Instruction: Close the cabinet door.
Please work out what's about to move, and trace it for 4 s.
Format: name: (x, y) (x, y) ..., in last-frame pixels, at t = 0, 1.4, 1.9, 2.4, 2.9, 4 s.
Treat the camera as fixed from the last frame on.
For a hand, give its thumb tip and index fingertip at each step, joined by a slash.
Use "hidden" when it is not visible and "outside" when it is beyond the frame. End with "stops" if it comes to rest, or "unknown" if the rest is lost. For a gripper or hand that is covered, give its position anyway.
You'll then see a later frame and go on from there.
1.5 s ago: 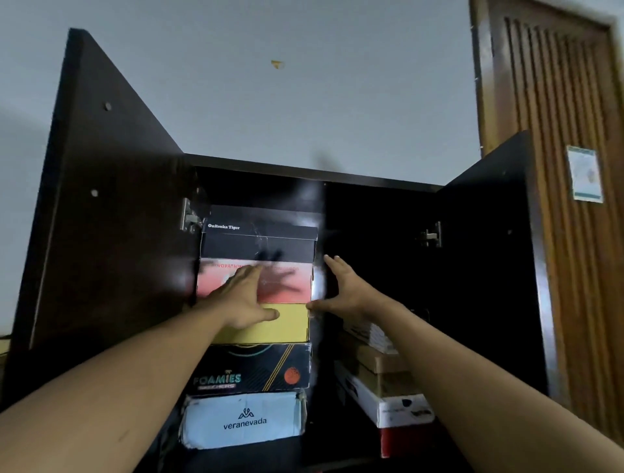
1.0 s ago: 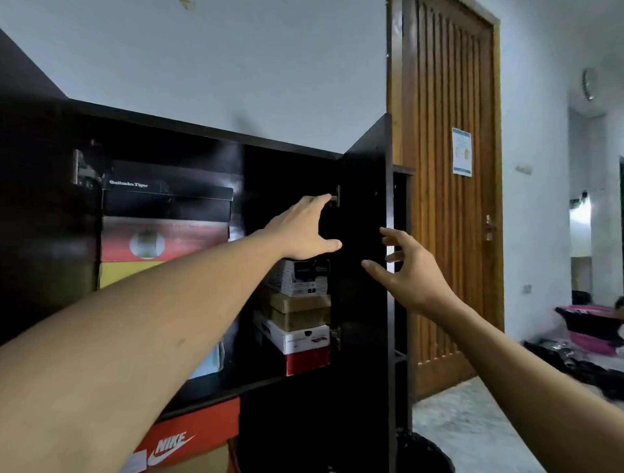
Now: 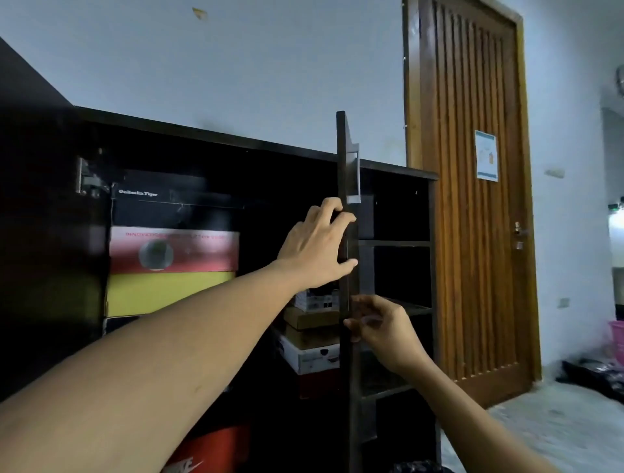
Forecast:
dark wooden cabinet door (right-hinged): (348, 307) (303, 320) (303, 317) (304, 331) stops
dark wooden cabinet door (left-hinged): (34, 244) (34, 244) (34, 244) (34, 244) outside (162, 329)
left hand: (357, 259)/(349, 216) (261, 316)/(254, 261) (257, 318)/(252, 270) (239, 313)/(245, 255) outside (195, 312)/(200, 251)
right hand: (348, 322)/(350, 302) (264, 382)/(274, 318) (276, 379)/(275, 327) (215, 379)/(231, 317) outside (213, 337)/(216, 288)

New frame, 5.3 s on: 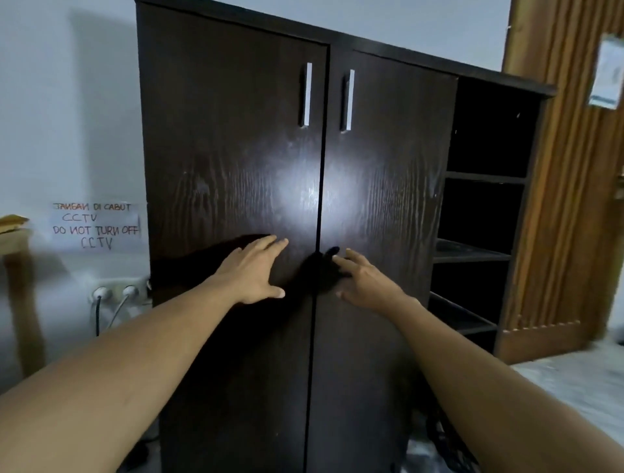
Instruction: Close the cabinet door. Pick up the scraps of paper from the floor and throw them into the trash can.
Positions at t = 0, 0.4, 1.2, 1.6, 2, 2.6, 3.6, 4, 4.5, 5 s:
left hand: (285, 293)/(285, 234) (392, 406)/(386, 326) outside outside outside outside outside outside outside outside
right hand: (336, 294)/(335, 254) (457, 411)/(467, 347) outside outside outside outside outside outside outside outside

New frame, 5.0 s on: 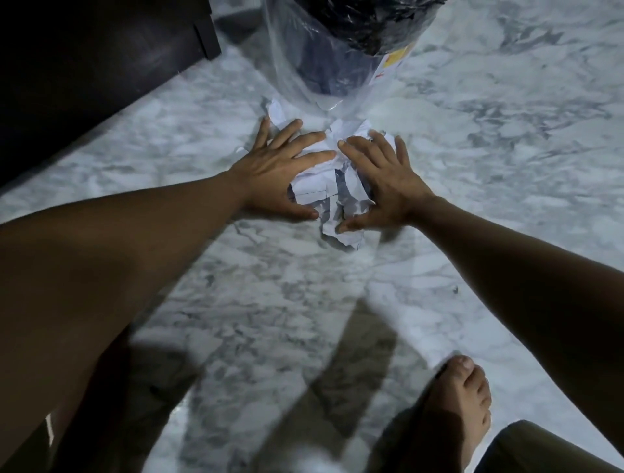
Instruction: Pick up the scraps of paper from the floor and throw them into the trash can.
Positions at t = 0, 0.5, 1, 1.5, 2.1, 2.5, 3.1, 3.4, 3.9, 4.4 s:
bunch of white paper scraps: (331, 176) (328, 177) (329, 179) (327, 181) (329, 183) (326, 180) (328, 183) (328, 181) (330, 188) (341, 167)
left hand: (320, 212)/(331, 149) (321, 208)/(327, 156) (321, 208)/(325, 156) (323, 205)/(329, 152) (322, 204)/(328, 173) (308, 184)/(321, 164) (332, 209)/(314, 188) (324, 188)/(315, 174) (319, 184)/(315, 175) (325, 155)/(312, 150)
right hand: (340, 227)/(345, 142) (335, 223)/(348, 154) (337, 228)/(347, 148) (342, 188)/(337, 143) (329, 216)/(335, 158) (336, 194)/(338, 148) (323, 226)/(330, 159) (323, 202)/(327, 166) (328, 198)/(333, 174) (364, 192)/(357, 183)

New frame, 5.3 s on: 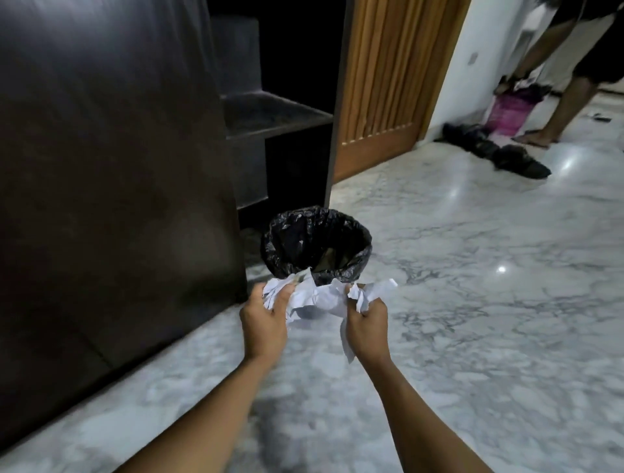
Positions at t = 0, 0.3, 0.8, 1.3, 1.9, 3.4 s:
bunch of white paper scraps: (322, 295) (335, 248) (353, 118) (328, 207) (317, 214) (308, 262)
left hand: (288, 285)/(280, 289) (287, 221)/(273, 233) (318, 95)/(298, 112) (307, 192)/(301, 201) (301, 207)/(295, 207) (304, 207)/(301, 215)
right hand: (351, 287)/(346, 306) (372, 242)/(368, 272) (377, 125)/(380, 149) (344, 200)/(343, 210) (317, 216)/(324, 215) (320, 230)/(331, 211)

